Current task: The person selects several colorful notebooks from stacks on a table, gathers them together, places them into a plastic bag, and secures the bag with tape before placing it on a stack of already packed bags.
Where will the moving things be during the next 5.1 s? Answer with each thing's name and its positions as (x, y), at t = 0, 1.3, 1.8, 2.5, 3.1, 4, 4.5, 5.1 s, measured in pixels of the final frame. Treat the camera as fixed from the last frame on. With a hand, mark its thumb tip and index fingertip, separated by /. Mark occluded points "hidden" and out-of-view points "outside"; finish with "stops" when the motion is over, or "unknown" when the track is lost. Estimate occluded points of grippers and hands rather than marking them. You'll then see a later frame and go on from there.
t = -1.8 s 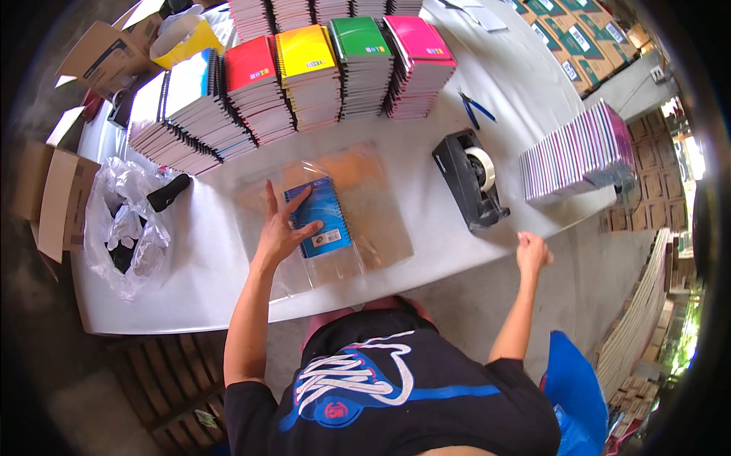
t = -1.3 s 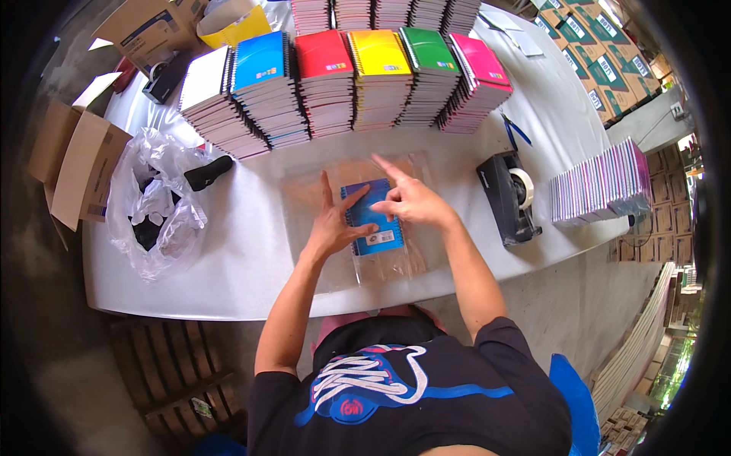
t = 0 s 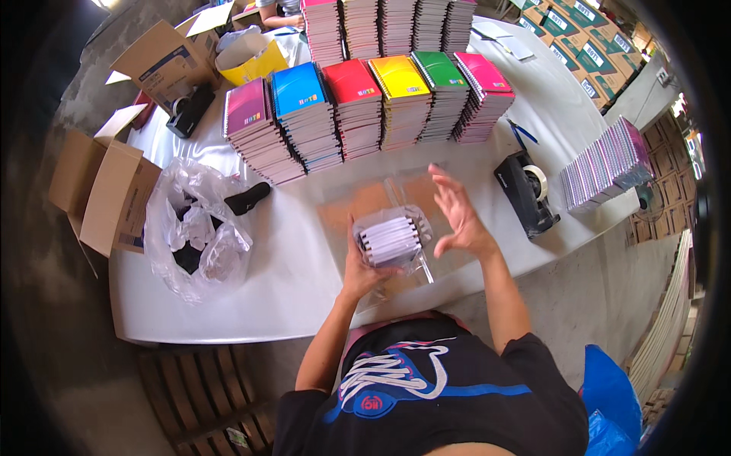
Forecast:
left hand: (401, 272)/(352, 218) (374, 289)/(394, 256) (359, 202)/(369, 191) (370, 292)/(386, 250) (357, 299)/(385, 256) (389, 271)/(402, 254) (389, 243)/(368, 216) (382, 241)/(377, 218)
right hand: (427, 254)/(424, 197) (410, 270)/(397, 250) (413, 260)/(397, 250) (550, 209)/(550, 211) (550, 223)/(549, 224) (423, 260)/(404, 227) (395, 233)/(396, 212) (394, 233)/(390, 226)

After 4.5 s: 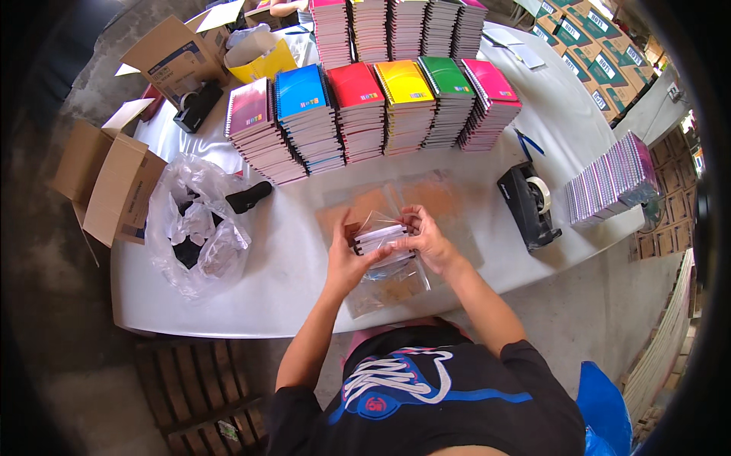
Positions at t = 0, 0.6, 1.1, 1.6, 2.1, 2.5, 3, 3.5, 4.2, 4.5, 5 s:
bundle of notebooks in clear plastic bag: (383, 245) (383, 250) (383, 249) (380, 250) (383, 250) (389, 248) (400, 251) (379, 261) (383, 257) stops
left hand: (388, 249)/(368, 221) (381, 247)/(376, 223) (375, 268)/(387, 257) (373, 267)/(382, 260) (377, 266)/(370, 246) (383, 269)/(374, 245) (398, 260)/(402, 218) (381, 288)/(351, 245) (368, 299)/(359, 263) (359, 295)/(367, 257) (354, 299)/(384, 257)
right hand: (394, 240)/(397, 218) (393, 240)/(390, 232) (531, 218)/(533, 206) (561, 232)/(558, 245) (514, 244)/(506, 249) (389, 254)/(382, 272) (378, 287)/(381, 286) (392, 280)/(391, 233) (410, 284)/(401, 259) (409, 287)/(385, 265) (409, 258)/(394, 246)

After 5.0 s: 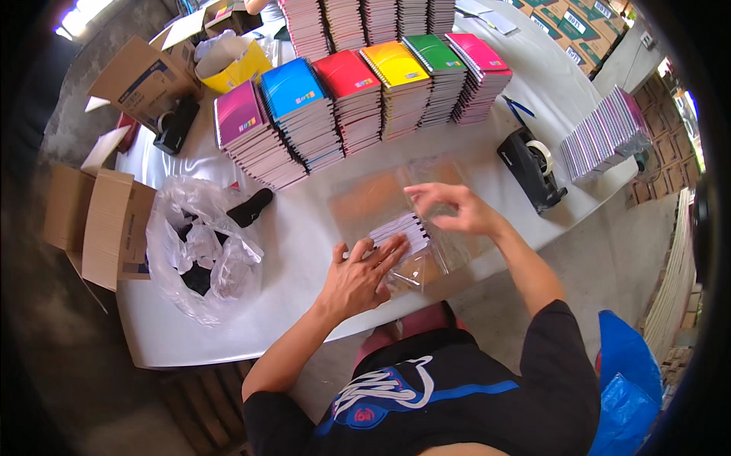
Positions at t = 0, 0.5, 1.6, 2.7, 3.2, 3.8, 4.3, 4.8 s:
left hand: (381, 293)/(404, 245) (364, 295)/(388, 253) (356, 306)/(404, 252) (398, 232)/(390, 220) (405, 241)/(347, 204) (396, 224)/(387, 227) (386, 234)/(384, 230) (389, 261)/(395, 246)
right hand: (431, 242)/(414, 232) (529, 150)/(527, 142) (464, 228)/(438, 174) (394, 245)/(404, 171) (408, 220)/(393, 204) (404, 242)/(397, 218) (398, 234)/(394, 221) (424, 266)/(413, 265)

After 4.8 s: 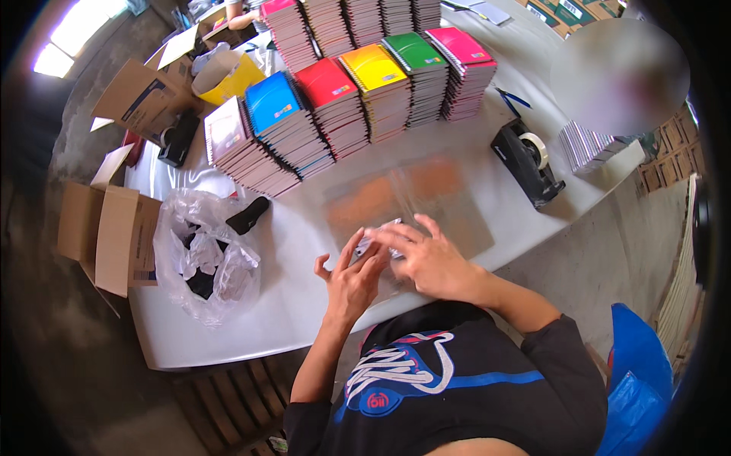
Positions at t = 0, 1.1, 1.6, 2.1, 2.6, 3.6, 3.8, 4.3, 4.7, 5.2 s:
bundle of notebooks in clear plastic bag: (383, 245) (375, 247) (384, 245) (396, 247) (433, 230) (621, 83) (622, 87) (566, 85) (547, 77) (600, 51)
stack of packed notebook bags: (594, 144) (594, 144) (594, 144) (594, 144) (594, 144) (594, 144) (594, 144) (595, 128) (582, 122) (607, 86)
left hand: (378, 262)/(382, 248) (371, 266)/(376, 255) (383, 266)/(372, 251) (393, 274)/(388, 239) (426, 281)/(460, 274) (610, 66)/(590, 51) (610, 70)/(588, 52) (553, 106)/(552, 108) (550, 116)/(550, 119) (585, 74)/(575, 79)
right hand: (411, 267)/(400, 266) (563, 211)/(563, 214) (419, 241)/(412, 261) (400, 259)/(408, 278) (463, 236)/(449, 209) (650, 97)/(629, 84) (652, 104)/(632, 90) (553, 172)/(591, 172) (555, 151)/(588, 160) (575, 127)/(601, 123)

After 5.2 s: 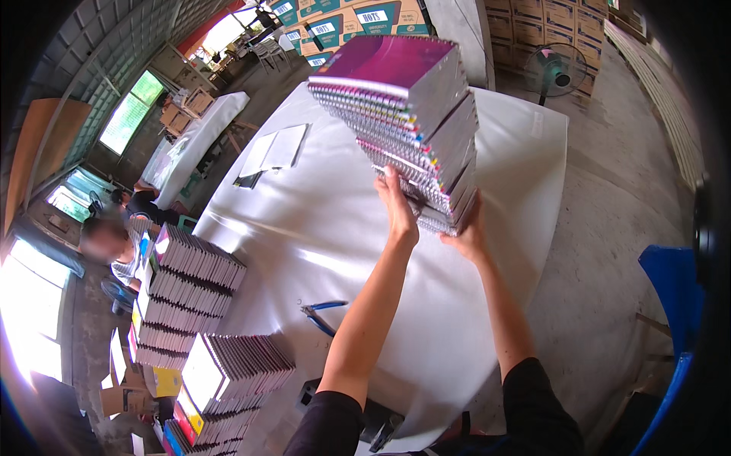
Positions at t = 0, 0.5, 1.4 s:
bundle of notebooks in clear plastic bag: (386, 80) (396, 35) hidden
stack of packed notebook bags: (420, 154) (420, 103) (416, 119)
left hand: (380, 171)/(390, 170) (397, 109)/(394, 117) outside
right hand: (439, 233)/(473, 186) (440, 177)/(468, 133) (382, 190)/(403, 153)

